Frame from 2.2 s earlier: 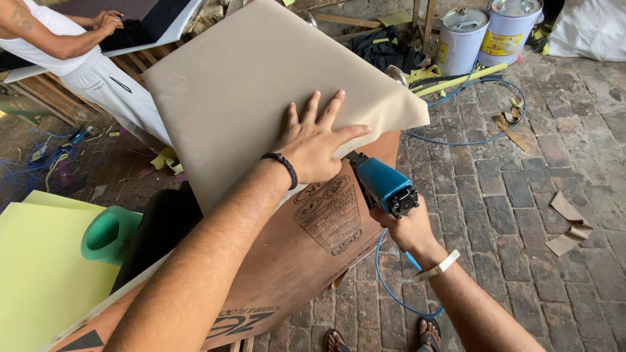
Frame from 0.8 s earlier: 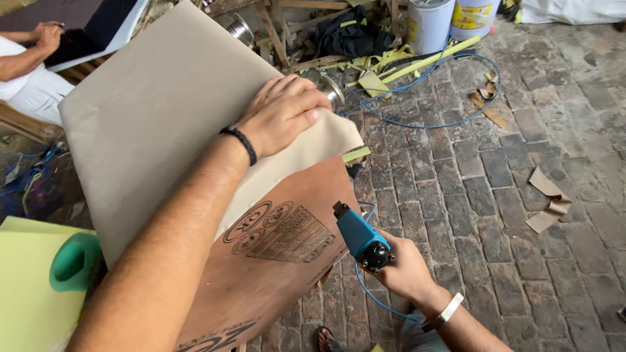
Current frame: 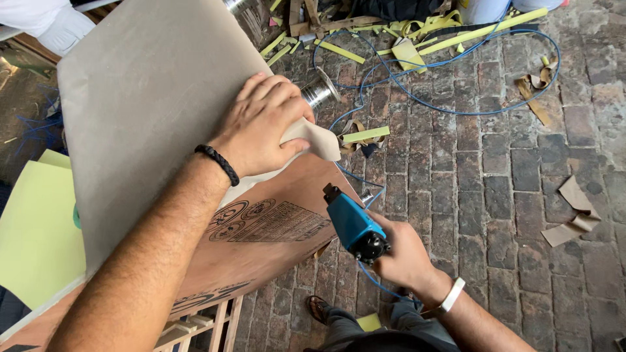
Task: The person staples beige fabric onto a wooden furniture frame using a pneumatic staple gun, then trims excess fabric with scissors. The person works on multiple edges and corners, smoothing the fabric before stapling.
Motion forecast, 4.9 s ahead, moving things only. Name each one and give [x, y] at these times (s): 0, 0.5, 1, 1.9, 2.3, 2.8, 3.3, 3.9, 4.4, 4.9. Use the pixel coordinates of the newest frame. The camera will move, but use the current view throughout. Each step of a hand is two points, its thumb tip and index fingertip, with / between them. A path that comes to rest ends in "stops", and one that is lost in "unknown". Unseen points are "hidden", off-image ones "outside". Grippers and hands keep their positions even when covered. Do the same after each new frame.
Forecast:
blue pneumatic staple gun: [353, 225] [338, 208] [320, 211] [391, 214] [408, 197] [371, 179] [355, 178] [358, 174] [358, 172] [353, 159]
left hand: [306, 146]/[308, 121] [319, 134]/[304, 132] [324, 126]/[309, 130] [310, 148]/[307, 126] [330, 157]/[322, 152] [296, 172]/[286, 140] [294, 171]/[284, 139] [294, 166]/[281, 133] [295, 170]/[270, 140] [292, 167]/[268, 137]
right hand: [372, 258]/[356, 215] [343, 231]/[338, 193] [327, 231]/[323, 198] [384, 243]/[390, 227] [417, 222]/[404, 208] [381, 194]/[365, 192] [366, 191]/[339, 191] [369, 185]/[341, 187] [370, 184]/[346, 188] [365, 172]/[338, 175]

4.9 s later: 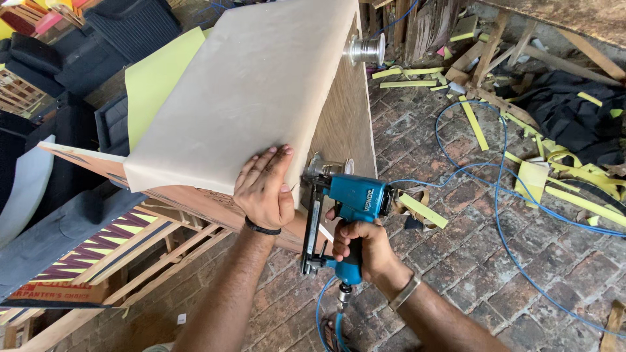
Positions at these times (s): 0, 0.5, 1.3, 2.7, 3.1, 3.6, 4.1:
blue pneumatic staple gun: [348, 215] [410, 239] [552, 299] [604, 86] hidden hidden hidden
wooden furniture frame with beige fabric: [269, 122] [269, 122] [281, 148] hidden [255, 149] [285, 145] [294, 146]
left hand: [284, 180]/[288, 147] [285, 177]/[291, 150] [291, 119]/[277, 89] unknown
right hand: [343, 232]/[330, 215] [401, 266]/[396, 244] [559, 309]/[552, 293] [596, 94]/[597, 87] [531, 98]/[530, 91] [414, 37]/[407, 32] [303, 44]/[278, 45]

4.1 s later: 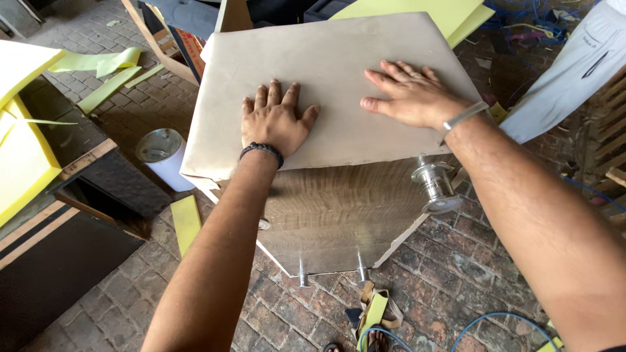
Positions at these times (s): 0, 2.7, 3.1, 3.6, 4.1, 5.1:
wooden furniture frame with beige fabric: [328, 152] [340, 163] [341, 169] [362, 165] [321, 181] [300, 262]
left hand: [316, 105]/[293, 80] [226, 269]/[223, 243] [197, 292]/[201, 272] [193, 235]/[197, 217] [148, 242]/[155, 229] [142, 347]/[169, 316]
right hand: [368, 99]/[371, 71] [361, 57]/[374, 44] [372, 58]/[391, 60] [440, 67]/[459, 71] [357, 85]/[386, 86] [337, 188]/[378, 178]

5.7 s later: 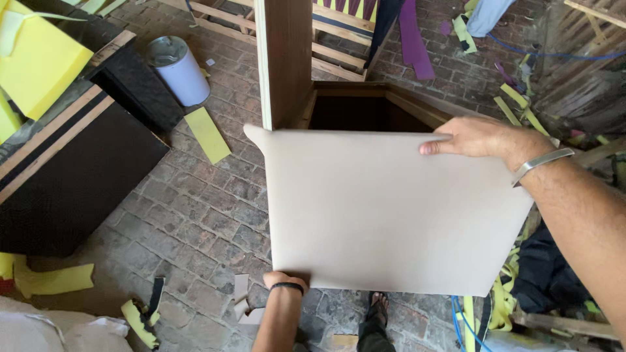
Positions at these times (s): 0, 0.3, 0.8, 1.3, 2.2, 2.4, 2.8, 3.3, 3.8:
wooden furniture frame with beige fabric: [381, 171] [385, 211] [371, 221] [351, 212] [333, 176] [332, 181] [321, 193] [327, 206] [316, 207]
left hand: [275, 267]/[285, 254] [282, 301]/[291, 287] [260, 315]/[272, 302] [231, 283]/[245, 271] [236, 251]/[206, 262] [227, 265]/[201, 270] [220, 295]/[197, 299] [224, 321]/[191, 320] outside
right hand: [422, 153]/[433, 147] [420, 255]/[433, 239] [409, 320]/[408, 296] [378, 323]/[386, 313] [341, 305]/[341, 290] [331, 305]/[332, 291] [327, 311]/[330, 295] [378, 291]/[376, 285] [410, 312]/[406, 301]

